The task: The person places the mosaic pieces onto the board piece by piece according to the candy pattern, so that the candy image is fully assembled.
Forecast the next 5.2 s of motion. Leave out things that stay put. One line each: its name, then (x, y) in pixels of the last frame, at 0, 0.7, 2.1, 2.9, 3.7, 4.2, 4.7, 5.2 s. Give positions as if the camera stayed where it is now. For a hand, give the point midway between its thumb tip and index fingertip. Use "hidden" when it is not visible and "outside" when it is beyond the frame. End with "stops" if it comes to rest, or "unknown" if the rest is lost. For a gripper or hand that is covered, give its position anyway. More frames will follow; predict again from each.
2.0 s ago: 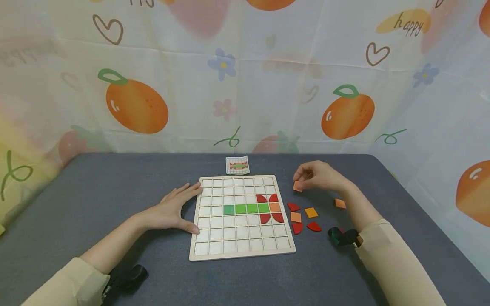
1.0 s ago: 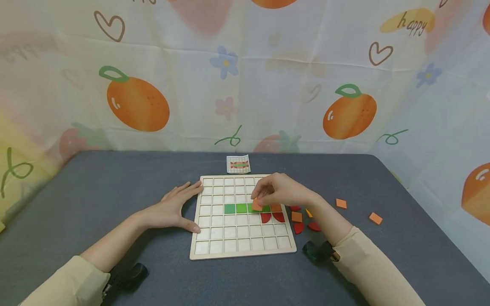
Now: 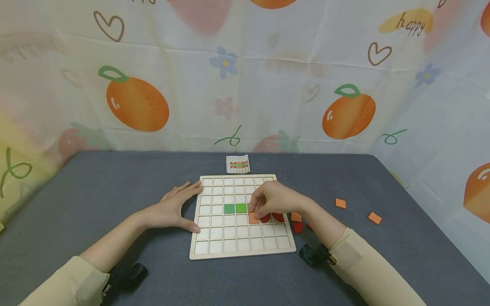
yellow-orange square tile: (311, 212) (311, 212) (311, 212) (312, 211) (302, 201) (281, 204) (258, 208) (242, 215)
right hand: (248, 214) (247, 213) (302, 204) (307, 211) (294, 200) (275, 201) (252, 205) (237, 211)

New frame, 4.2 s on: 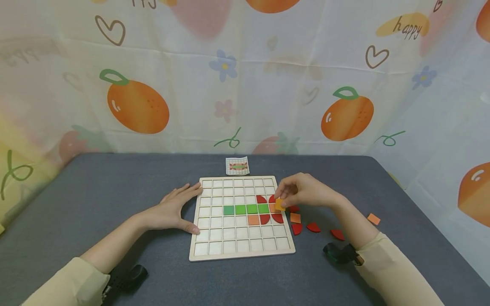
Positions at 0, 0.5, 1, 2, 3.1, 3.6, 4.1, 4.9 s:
yellow-orange square tile: (280, 205) (257, 210) (242, 216) (241, 220) stops
right hand: (274, 203) (251, 206) (237, 212) (236, 217) (252, 200) (288, 186) (314, 188) (331, 203)

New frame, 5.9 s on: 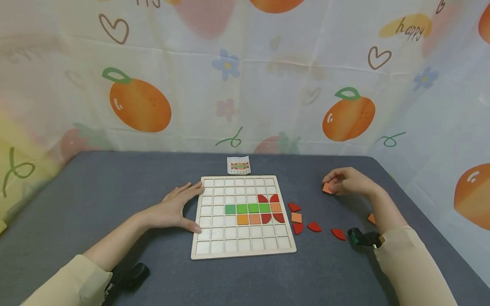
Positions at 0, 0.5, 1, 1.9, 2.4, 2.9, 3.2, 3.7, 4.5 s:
orange square tile: (328, 188) (295, 184) (262, 191) (252, 198) stops
right hand: (320, 185) (288, 181) (255, 187) (246, 195) (245, 197) (253, 193) (265, 197) (285, 208) (292, 219)

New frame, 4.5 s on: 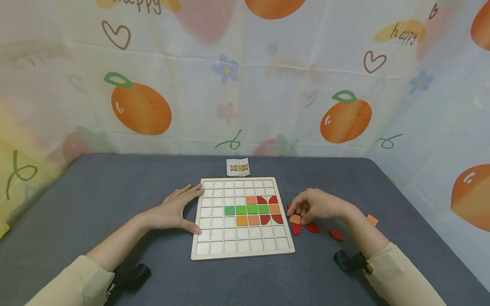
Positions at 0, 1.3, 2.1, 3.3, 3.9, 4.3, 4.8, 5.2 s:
orange square tile: (296, 218) (292, 211) (267, 196) (240, 199) stops
right hand: (291, 220) (285, 210) (258, 195) (234, 196) (234, 198) (234, 199) (235, 193) (250, 190)

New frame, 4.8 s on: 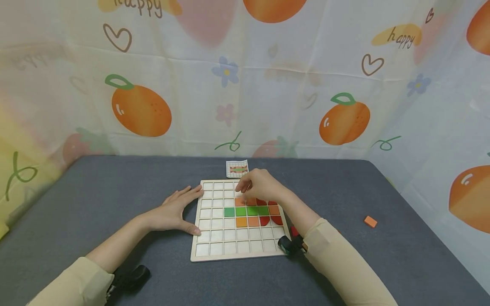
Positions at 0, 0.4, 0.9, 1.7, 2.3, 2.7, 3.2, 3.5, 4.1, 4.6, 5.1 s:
red quarter-circle tile: (292, 210) (292, 210) (292, 210) (292, 209) (292, 208) (289, 200) (274, 195) (265, 195) (241, 196) (230, 202) (230, 202)
right hand: (235, 194) (249, 192) (273, 197) (287, 208) (288, 209) (282, 201) (268, 194) (259, 192) (236, 192) (224, 197) (225, 198)

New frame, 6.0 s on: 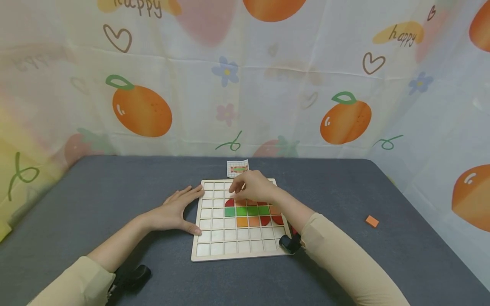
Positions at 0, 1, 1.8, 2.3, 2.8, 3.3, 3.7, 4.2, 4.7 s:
red quarter-circle tile: (296, 230) (296, 230) (296, 230) (297, 225) (281, 216) (252, 217) (235, 213) (229, 219) (230, 221)
right hand: (228, 196) (282, 218) (291, 232) (292, 225) (274, 219) (246, 215) (228, 211) (223, 215) (223, 218)

